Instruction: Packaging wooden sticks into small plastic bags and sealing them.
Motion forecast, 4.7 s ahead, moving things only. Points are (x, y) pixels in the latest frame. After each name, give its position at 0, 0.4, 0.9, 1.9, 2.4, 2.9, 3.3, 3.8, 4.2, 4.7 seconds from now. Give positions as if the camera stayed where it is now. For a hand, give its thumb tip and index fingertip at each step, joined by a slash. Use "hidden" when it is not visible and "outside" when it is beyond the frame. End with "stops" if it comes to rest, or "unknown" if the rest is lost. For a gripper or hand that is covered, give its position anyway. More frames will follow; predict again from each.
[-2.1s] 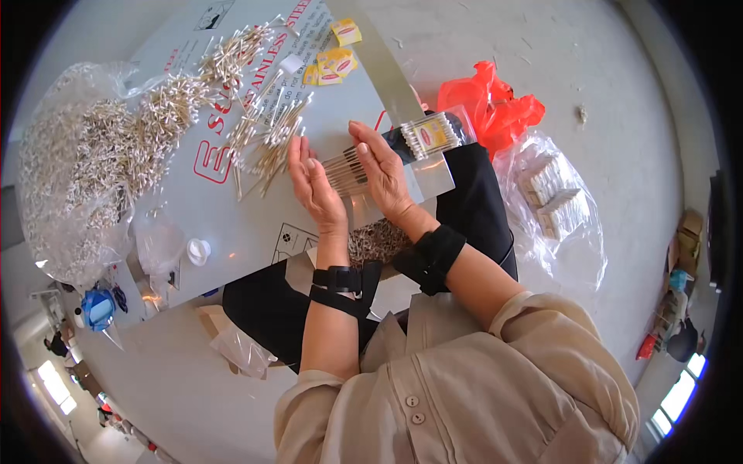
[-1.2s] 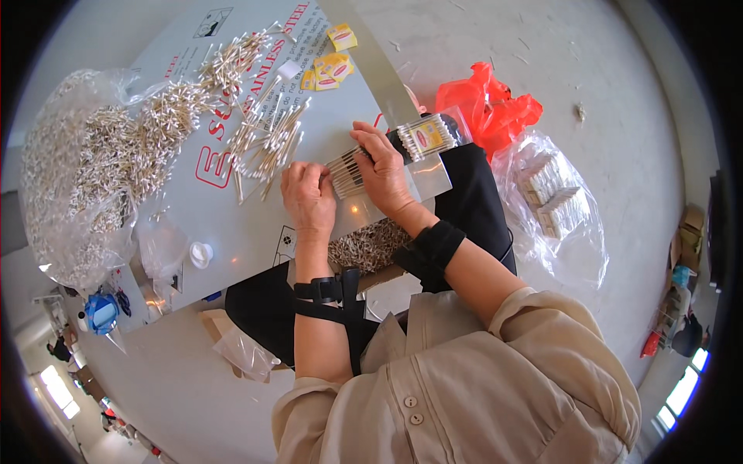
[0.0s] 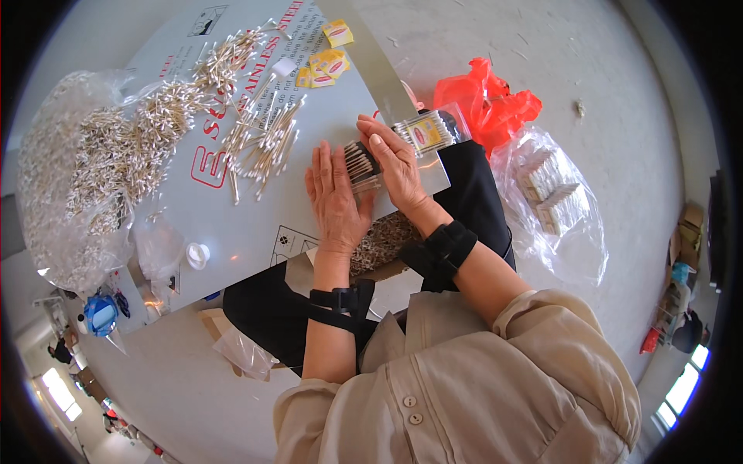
bunch of wooden cotton swabs: (354, 166) (353, 164) (355, 163) (366, 158) (372, 156) (393, 147) (387, 147) (396, 144) (409, 139) hidden
left hand: (364, 184)/(335, 146) (360, 180)/(323, 145) (328, 153)/(308, 132) (380, 185)/(350, 145) (386, 182)/(357, 140) (410, 171)/(379, 129) (386, 149)/(353, 121) (369, 125)/(356, 106) (384, 130)/(360, 111) (271, 196)/(263, 187)
right hand: (370, 136)/(360, 123) (363, 133)/(352, 122) (371, 131)/(359, 119) (386, 173)/(368, 143) (411, 159)/(416, 110) (411, 158)/(412, 113) (438, 122)/(451, 97) (429, 110)/(421, 110) (442, 108)/(437, 108) (317, 153)/(309, 139)

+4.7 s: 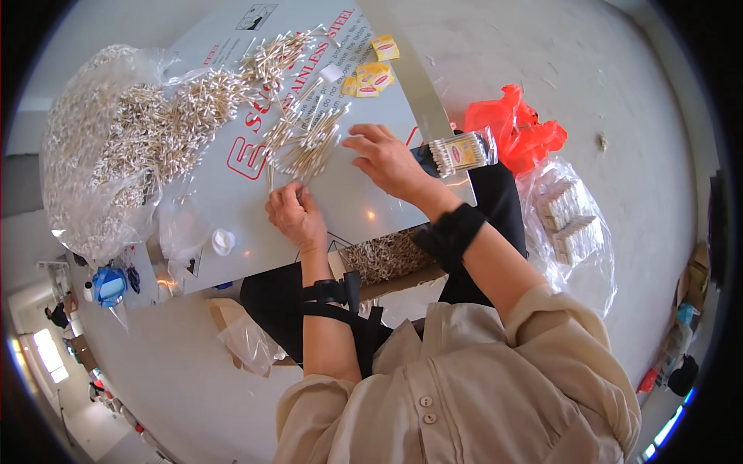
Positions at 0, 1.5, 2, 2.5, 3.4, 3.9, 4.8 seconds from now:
left hand: (304, 194)/(298, 185) (340, 173)/(337, 168) (306, 168)/(302, 170) (338, 155)/(329, 141) (337, 161)/(341, 154) (336, 181)/(321, 163) (342, 160)/(337, 160)
right hand: (355, 160)/(349, 145) (382, 190)/(376, 166) (373, 190)/(370, 158) (377, 192)/(371, 174) (383, 193)/(381, 178) (387, 145)/(381, 126) (383, 173)/(380, 160)

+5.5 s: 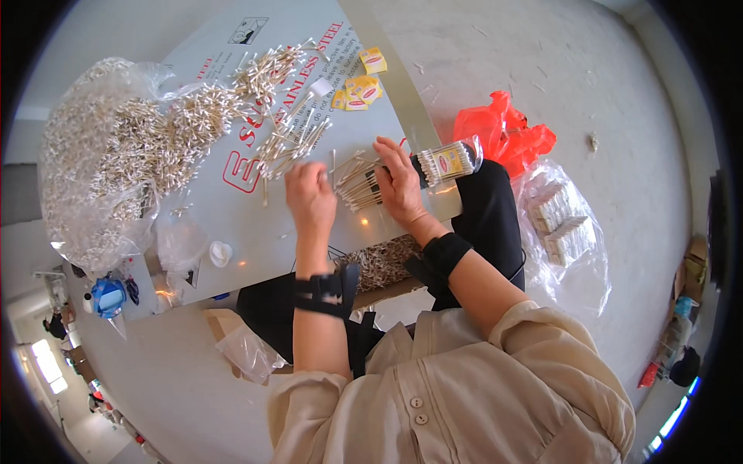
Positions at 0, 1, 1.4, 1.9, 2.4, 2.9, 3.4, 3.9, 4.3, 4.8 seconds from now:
left hand: (324, 181)/(323, 173) (367, 185)/(342, 160) (385, 194)/(347, 167) (363, 180)/(336, 155) (378, 179)/(337, 150) (336, 184)/(305, 165) (305, 176)/(297, 159) (317, 173)/(312, 158) (336, 170)/(319, 149) (335, 162)/(312, 143)
right hand: (381, 170)/(377, 146) (364, 148)/(365, 146) (358, 163)/(359, 162) (387, 213)/(389, 206) (388, 155)/(390, 152) (382, 141)/(374, 129) (374, 183)/(385, 172) (384, 205)/(384, 202) (394, 184)/(391, 174) (388, 158)/(385, 145)

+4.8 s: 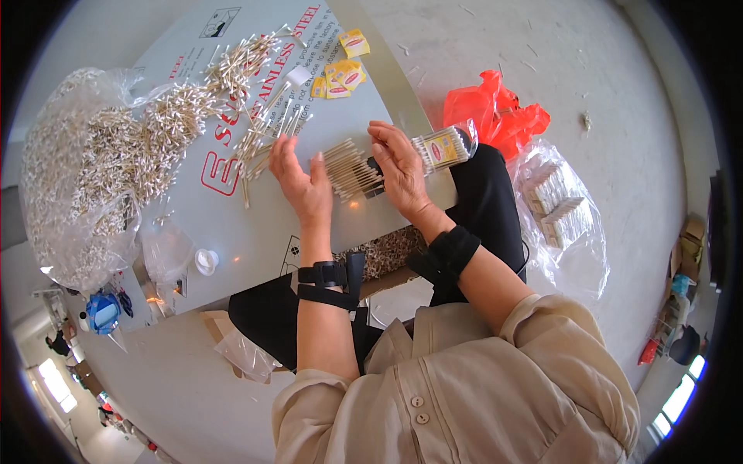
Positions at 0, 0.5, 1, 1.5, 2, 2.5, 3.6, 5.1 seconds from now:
bunch of wooden cotton swabs: (349, 169) (358, 172) (356, 173) (369, 169) (361, 170) (362, 170) (364, 164) (365, 164)
left hand: (320, 154)/(294, 136) (323, 146)/(315, 125) (315, 164)/(310, 139) (386, 188)/(352, 148) (323, 158)/(308, 135) (301, 178)/(284, 155) (394, 215)/(365, 168) unknown
right hand: (376, 147)/(372, 133) (373, 138)/(364, 120) (377, 136)/(370, 118) (393, 128)/(377, 117) (386, 132)/(373, 115) (400, 137)/(389, 124) (405, 185)/(397, 179) (398, 178)/(391, 164)

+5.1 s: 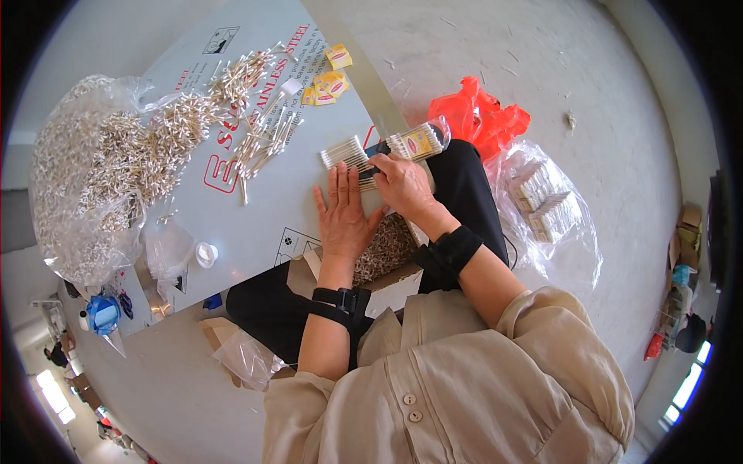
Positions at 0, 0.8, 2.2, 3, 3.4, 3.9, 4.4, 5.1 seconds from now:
bunch of wooden cotton swabs: (351, 164) (357, 173) (360, 177) (359, 180) (354, 179) (369, 167) (379, 163) (381, 161)
small bunch of wooden cotton swabs: (342, 152) (342, 152) (334, 143) stops
right hand: (381, 175)/(374, 163) (378, 169)/(370, 161) (351, 135)/(350, 134) (363, 138)/(360, 134) (372, 159)/(365, 144) (384, 148)/(378, 134) (416, 148)/(419, 118) (406, 164)/(408, 126)

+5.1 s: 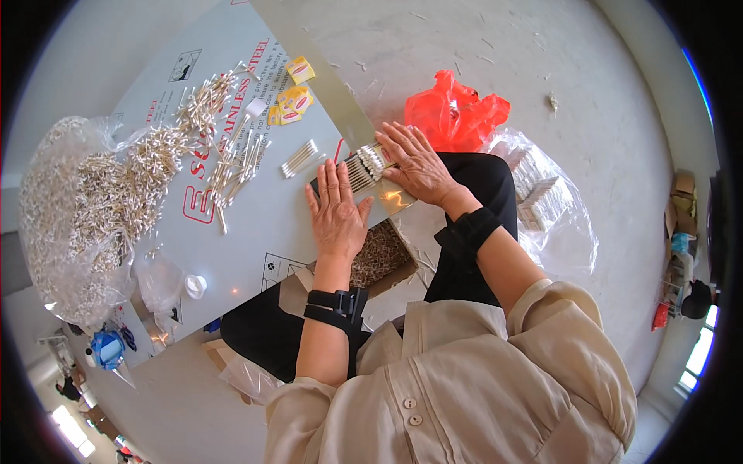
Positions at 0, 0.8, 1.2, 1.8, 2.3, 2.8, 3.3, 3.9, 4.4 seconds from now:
clear swab packet with yellow label: (382, 157) (396, 148) (394, 149) (391, 151) (392, 150) (392, 149) (392, 149) (406, 139) (416, 134)
bunch of wooden cotton swabs: (354, 174) (356, 172) (354, 171) (351, 174) (350, 173) (351, 171) (352, 172) (369, 161) hidden
right hand: (381, 173)/(379, 133) (403, 140)/(405, 116) (394, 131)/(391, 123) (391, 131)/(384, 131) (390, 132)/(383, 132) (391, 132)/(382, 134) (398, 129)/(388, 126) (397, 134)/(394, 125) (397, 144)/(399, 127)

